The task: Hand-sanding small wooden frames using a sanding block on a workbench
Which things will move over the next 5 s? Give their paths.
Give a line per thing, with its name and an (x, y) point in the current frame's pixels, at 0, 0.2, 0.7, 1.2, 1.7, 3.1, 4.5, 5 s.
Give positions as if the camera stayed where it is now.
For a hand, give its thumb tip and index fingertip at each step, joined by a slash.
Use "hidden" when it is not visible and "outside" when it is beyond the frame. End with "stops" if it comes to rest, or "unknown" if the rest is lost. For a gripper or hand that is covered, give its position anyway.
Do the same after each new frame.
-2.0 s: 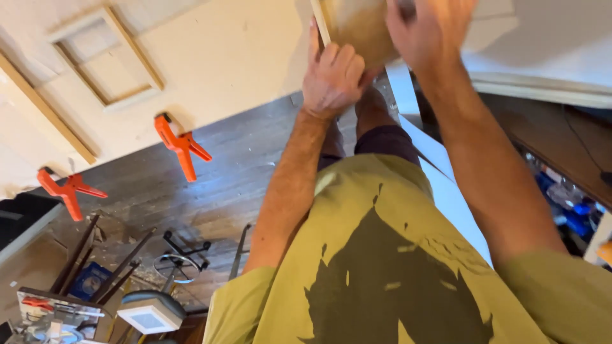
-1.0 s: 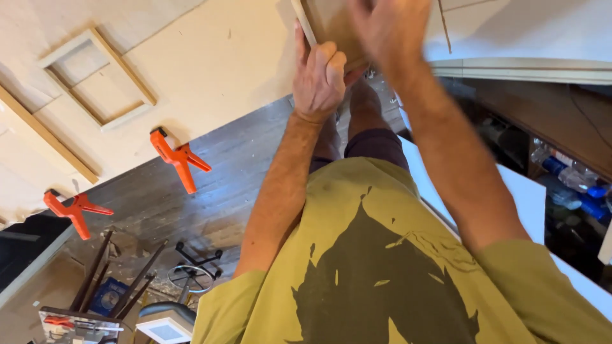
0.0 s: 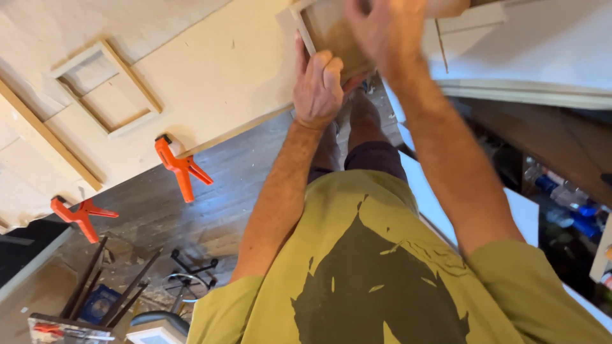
small square wooden frame: (339, 33) (349, 38) (345, 31) (347, 26) (349, 24) (346, 32) (349, 17) (348, 17)
long sanding block: (398, 12) (396, 3) (346, 7) outside (343, 13) outside (408, 16) (405, 15)
left hand: (355, 71)/(339, 67) (368, 77)/(342, 70) (342, 72)/(340, 71) (370, 75)/(343, 71) (340, 74)/(338, 73) (369, 78)/(341, 73) (377, 69)/(351, 77) (374, 67)/(348, 78)

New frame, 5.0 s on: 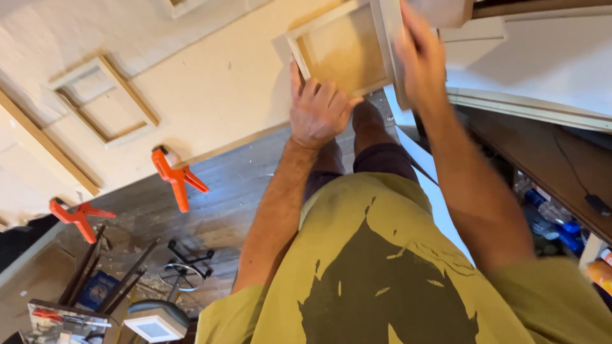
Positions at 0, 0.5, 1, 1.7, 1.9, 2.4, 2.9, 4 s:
small square wooden frame: (340, 50) (342, 54) (340, 62) (346, 66) (341, 58) (335, 68) (336, 65) (341, 56)
long sanding block: (396, 48) (396, 54) (416, 108) (435, 164) (426, 159) (422, 139) (412, 102) (391, 29)
left hand: (363, 99)/(339, 105) (363, 98)/(338, 108) (362, 105)/(336, 108) (371, 69)/(381, 70) (372, 64)/(377, 58) (298, 62)/(298, 42) (354, 94)/(360, 99) (370, 99)/(339, 83)
right hand: (400, 34)/(407, 40) (398, 64)/(400, 37) unknown

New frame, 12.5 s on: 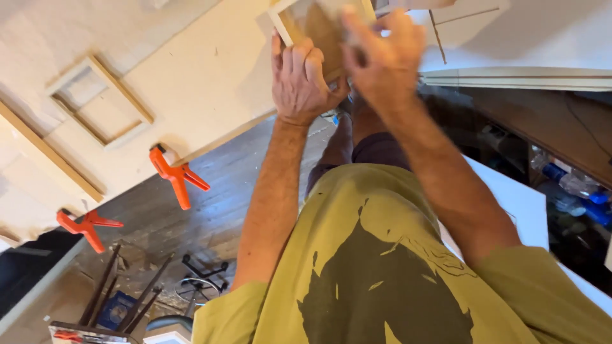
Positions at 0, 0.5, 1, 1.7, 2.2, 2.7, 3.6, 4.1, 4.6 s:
small square wooden frame: (325, 29) (326, 30) (328, 27) (329, 25) (325, 35) (322, 29) (328, 30) (338, 27) (328, 20)
long sanding block: (356, 33) hidden hidden outside (392, 53) outside (470, 140) (403, 73) (381, 15)
left hand: (351, 76)/(320, 55) (346, 70)/(323, 52) (342, 73)/(337, 42) (348, 69)/(339, 37) (344, 71)/(337, 38) (340, 72)/(334, 37) (293, 74)/(310, 61) (367, 61)/(369, 58) (362, 64)/(340, 52)

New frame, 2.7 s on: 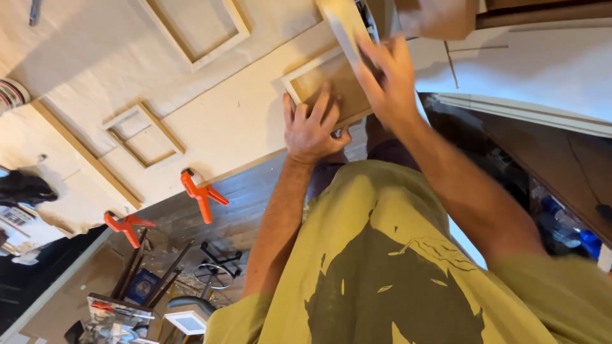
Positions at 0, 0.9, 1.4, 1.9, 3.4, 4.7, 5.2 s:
small square wooden frame: (330, 88) (335, 88) (342, 93) (334, 86) (336, 92) (333, 93) (332, 88)
long sanding block: (356, 46) (457, 183) (399, 127) (380, 82) (370, 66) (390, 122) (393, 117)
left hand: (344, 122)/(339, 97) (303, 121)/(318, 112) (365, 119)/(368, 117) (361, 122)/(344, 110) (360, 124)/(339, 111) (357, 121)/(357, 120) (358, 126)/(357, 118)
right hand: (364, 68)/(364, 46) (453, 182)/(469, 168) (402, 123)/(407, 101) (379, 73)/(374, 62) (359, 52)/(367, 65) (394, 114)/(394, 93) (390, 107)/(387, 90)

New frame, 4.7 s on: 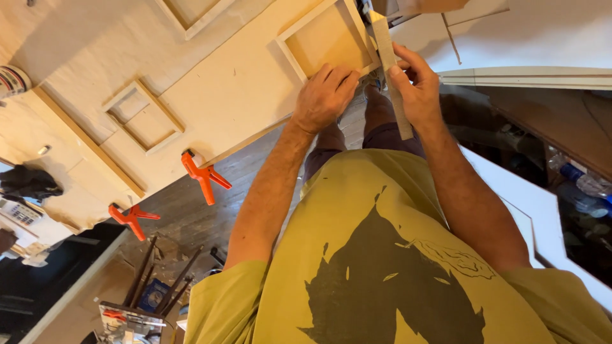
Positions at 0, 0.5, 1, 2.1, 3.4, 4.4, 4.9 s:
long sanding block: (391, 76) (394, 71) outside (357, 30) (383, 43) (376, 45) (356, 16)
left hand: (355, 74)/(355, 73) (356, 78)/(355, 71) (350, 72)/(352, 68) (351, 77)/(346, 72) (357, 69)/(357, 67) (350, 76)/(348, 67) (346, 75)/(324, 88)
right hand: (394, 67)/(393, 44) (389, 61)/(385, 42) outside (354, 29)/(358, 17) (382, 35)/(384, 33) (373, 63)/(375, 42) (344, 24)/(331, 6)

